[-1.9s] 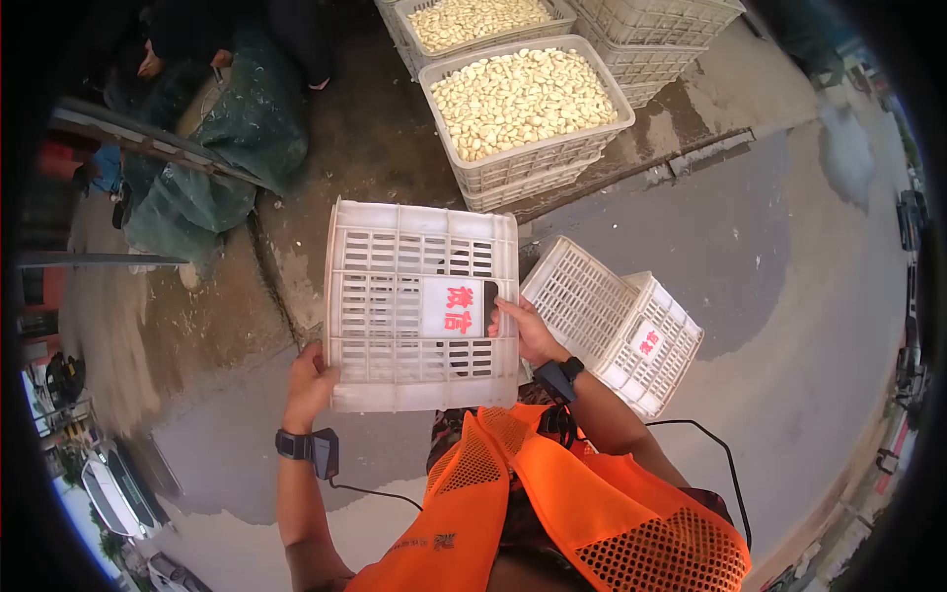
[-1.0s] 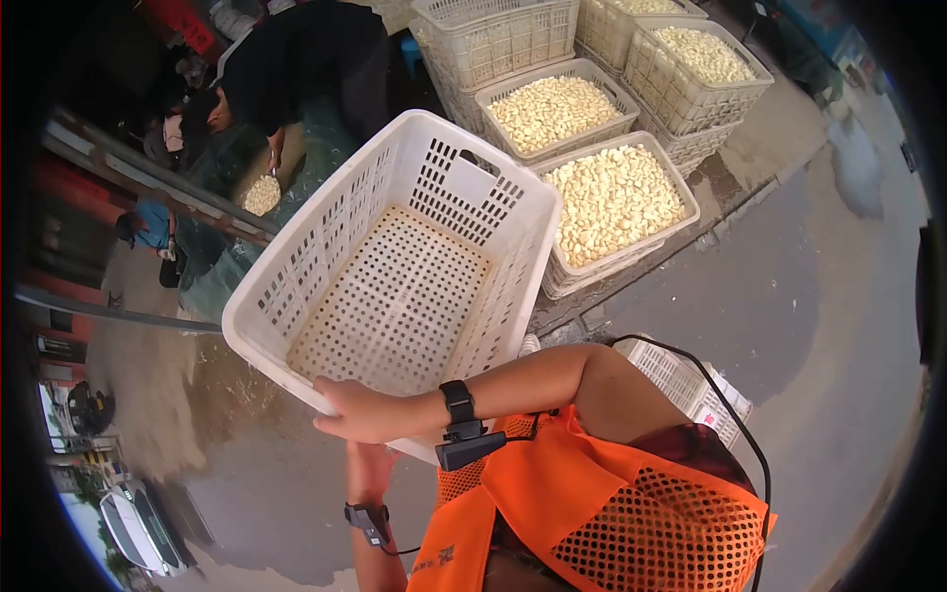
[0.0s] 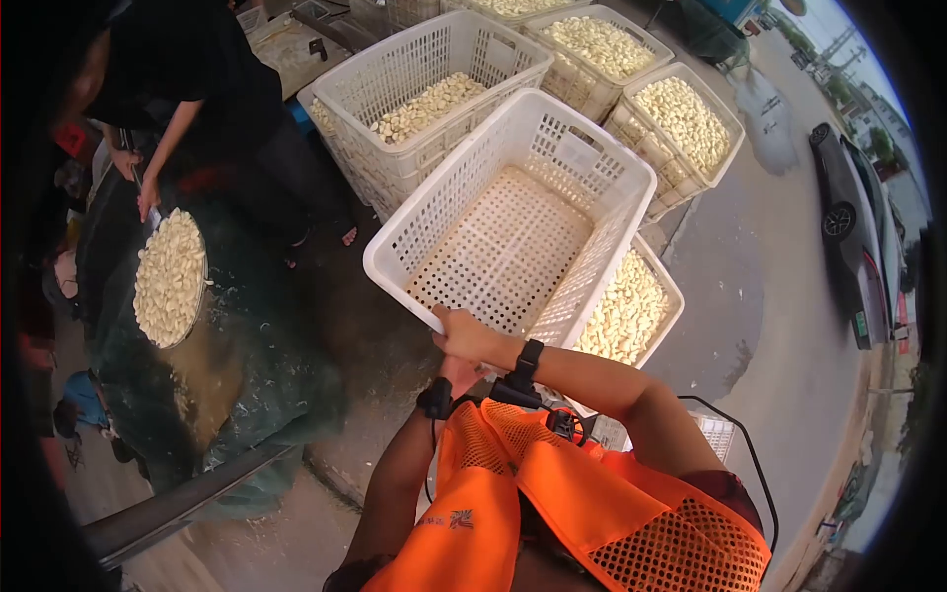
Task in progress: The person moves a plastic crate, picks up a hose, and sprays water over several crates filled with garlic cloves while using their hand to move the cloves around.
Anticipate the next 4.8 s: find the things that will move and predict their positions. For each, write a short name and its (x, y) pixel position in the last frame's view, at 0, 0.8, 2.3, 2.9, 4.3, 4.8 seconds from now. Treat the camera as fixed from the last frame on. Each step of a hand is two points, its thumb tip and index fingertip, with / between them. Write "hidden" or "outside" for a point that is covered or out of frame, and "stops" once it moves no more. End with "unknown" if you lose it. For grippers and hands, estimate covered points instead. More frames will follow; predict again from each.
white plastic crate: (511, 237) (541, 182) stops
white plastic crate: (653, 448) (653, 448) (653, 448) (653, 448) (635, 497) (598, 556)
left hand: (458, 337)/(475, 332) (470, 255)/(480, 266) (499, 521)/(490, 520) (473, 567)/(465, 564) (565, 574)/(556, 552) (591, 590)/(593, 564)
right hand: (436, 338)/(439, 321) (473, 226)/(475, 221) (620, 530)/(618, 529) (621, 487)/(620, 485) (667, 523)/(673, 512) (665, 549)/(658, 545)

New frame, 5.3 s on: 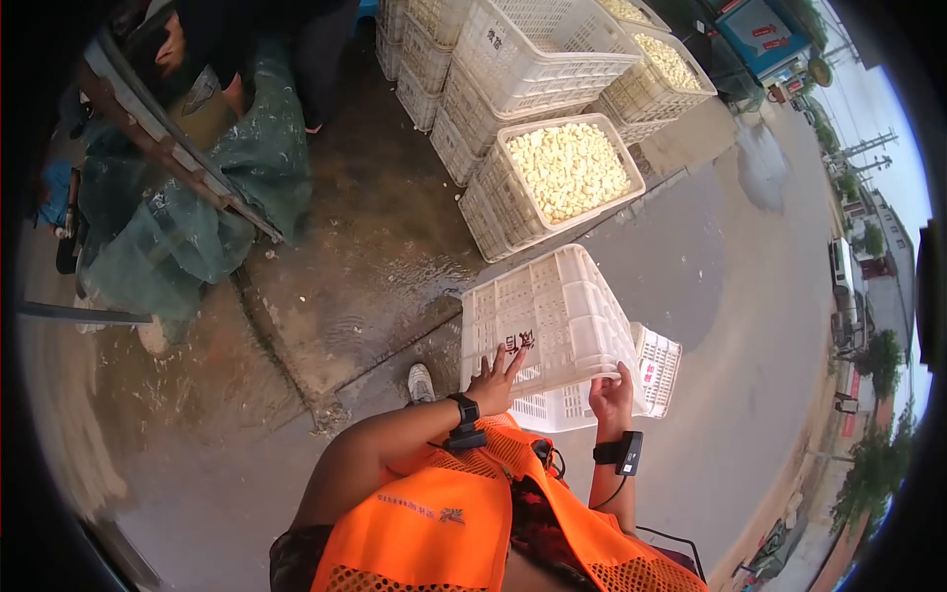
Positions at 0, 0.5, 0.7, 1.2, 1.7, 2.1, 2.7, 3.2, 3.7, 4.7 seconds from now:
white plastic crate: (547, 337) (581, 268) (585, 245) (584, 184) (596, 147) (606, 134) (604, 135) (601, 138) (605, 131) (595, 130)
left hand: (507, 398)/(523, 351) (522, 358)/(507, 301) (526, 321)/(506, 270) (558, 222)/(554, 213) (579, 157)/(576, 160) (592, 147)/(587, 150) (595, 145)/(591, 151) (592, 157)/(591, 163) (593, 143)/(581, 151) (604, 167)/(599, 164)
right hand: (622, 366)/(614, 362) (600, 263)/(588, 266) (560, 200)/(555, 209) (638, 242)/(662, 240) (643, 187)/(655, 191) (657, 171)/(659, 176) (655, 171)/(651, 181) (658, 179)/(651, 190) (653, 197)/(648, 208) (592, 393)/(588, 393)

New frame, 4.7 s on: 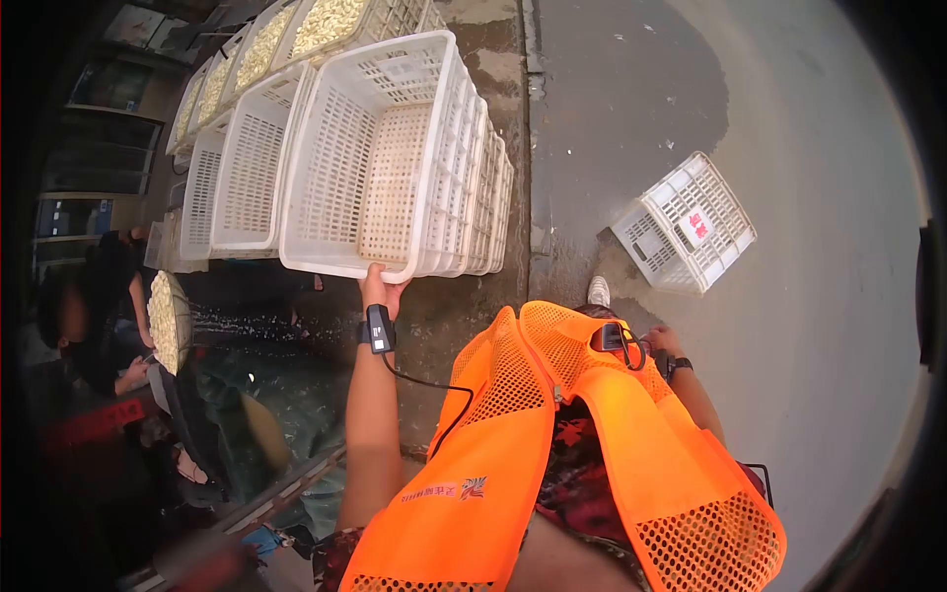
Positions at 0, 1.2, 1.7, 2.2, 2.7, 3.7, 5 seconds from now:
white plastic crate: (377, 163) (374, 192) stops
white plastic crate: (684, 225) (687, 201) (682, 224) (660, 269) (521, 396) (404, 477) (411, 214)
left hand: (381, 262)/(383, 248) (444, 306)/(452, 317) (507, 367)/(507, 375) (573, 469)/(577, 469) (566, 520)/(568, 516) (537, 537)/(540, 532) (554, 34)/(554, 39)
right hand: (650, 328)/(647, 328) (664, 236)/(665, 244) (702, 227)/(696, 227) (680, 254)/(676, 256) (571, 380)/(569, 377) (451, 455)/(449, 448) (667, 71)/(667, 80)

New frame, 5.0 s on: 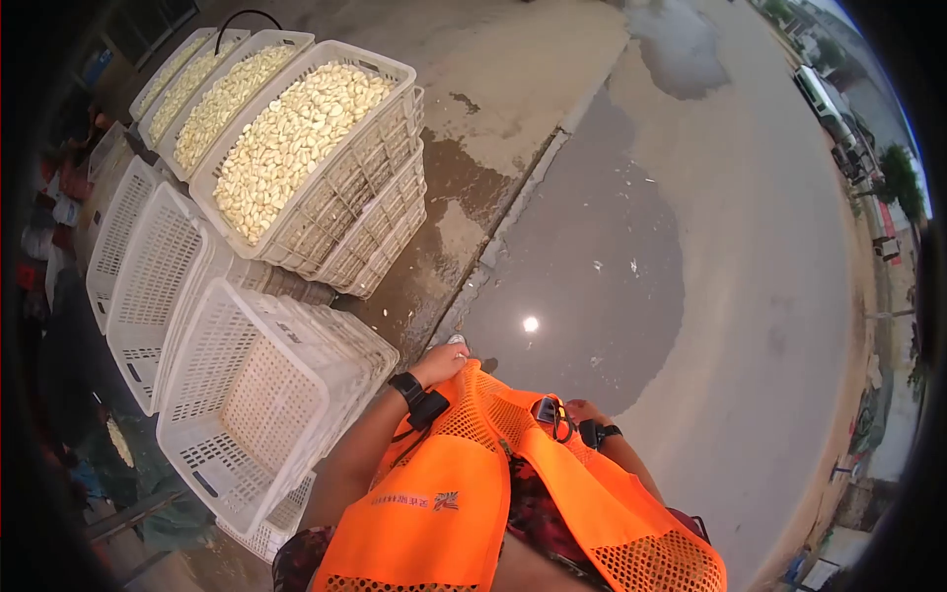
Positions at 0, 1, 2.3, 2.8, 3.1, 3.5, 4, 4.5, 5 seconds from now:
black hose: (244, 15) (244, 15) (244, 15) (222, 43) (221, 40) (222, 12) (235, 2) (230, 5) (224, 17)
left hand: (463, 359)/(464, 356) (474, 126)/(474, 134) (402, 38)/(405, 43) (333, 0)/(332, 7) outside outside outside outside outside
right hand: (564, 404)/(561, 407) (574, 72)/(571, 76) outside (227, 18)/(222, 23) (226, 16)/(221, 21) outside outside outside (226, 10)/(228, 14)

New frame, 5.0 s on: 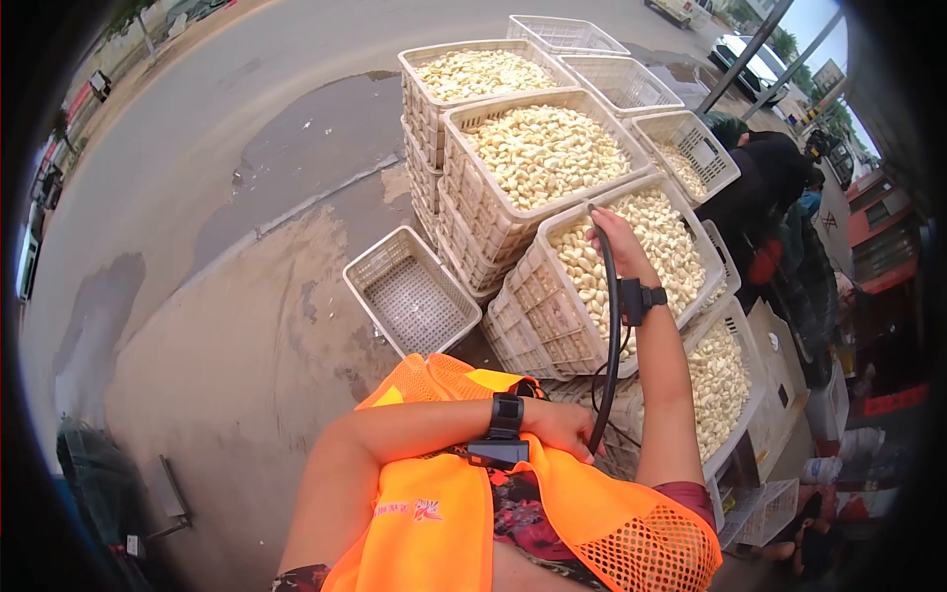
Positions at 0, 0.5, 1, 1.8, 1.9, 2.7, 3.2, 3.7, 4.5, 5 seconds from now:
black hose: (614, 318) (607, 303) (589, 295) (605, 309) (603, 312) (601, 324) (550, 299) (545, 233) (529, 188) (534, 191)
peeled garlic clove: hidden hidden hidden hidden hidden hidden hidden hidden (536, 130) (548, 149)
left hand: (589, 462)/(593, 453) (609, 451)/(616, 444) (606, 442)/(611, 432) (612, 450)/(616, 443) (613, 451)/(616, 445) (603, 452)/(612, 445) (561, 406)/(578, 398) (570, 281)/(579, 296) (554, 224)/(536, 209) (561, 231)/(567, 235)
right hand: (595, 213)/(588, 214) (562, 194)/(561, 200) (531, 184)/(527, 187) (565, 200)/(561, 202) (561, 203)/(557, 205) (564, 215)/(560, 218) (516, 200)/(514, 209) (495, 164)/(498, 177) (542, 136)/(534, 132) (552, 153)/(547, 148)

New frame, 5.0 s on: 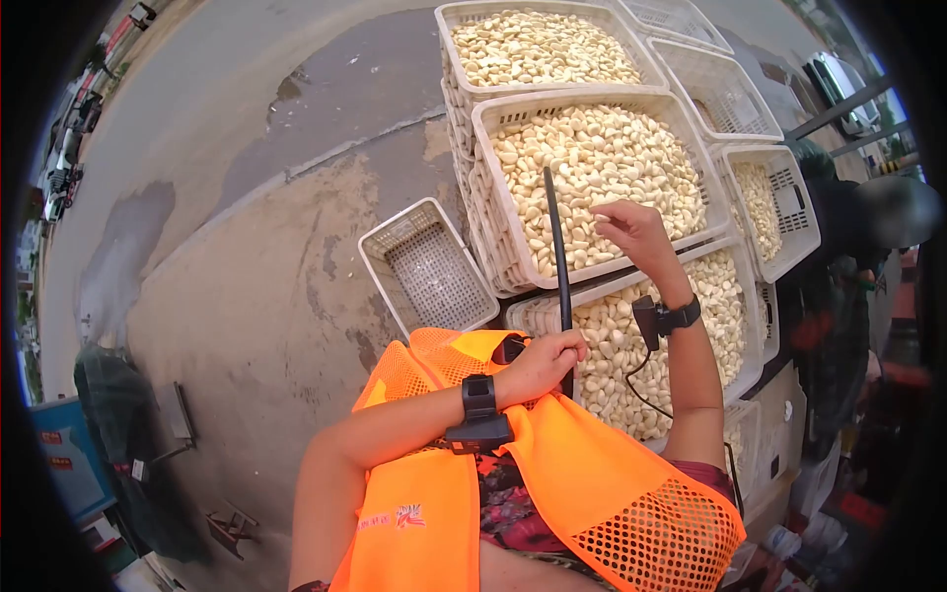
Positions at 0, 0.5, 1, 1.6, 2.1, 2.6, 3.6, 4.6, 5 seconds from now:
black hose: (562, 274) (574, 282) (572, 286) (569, 287) (564, 309) (540, 362) (574, 414) (607, 423) (613, 430)
peeled garlic clove: (598, 218) (585, 352) (580, 361) hidden hidden hidden hidden hidden hidden
left hand: (575, 351)/(582, 355) (588, 357)/(585, 374) (582, 360)/(575, 380) (578, 371)/(571, 386) (542, 378)/(552, 383) (510, 447)/(536, 443) (538, 526)/(574, 500) (580, 541)/(617, 508) (581, 552)/(619, 515)
right hand: (601, 226)/(598, 214) (591, 361)/(589, 352) (591, 370)/(586, 359) (600, 240)/(614, 212) (566, 210)/(570, 198) (524, 221)/(523, 211) (537, 275)/(539, 273) (554, 292)/(557, 295) (562, 302)/(563, 300)

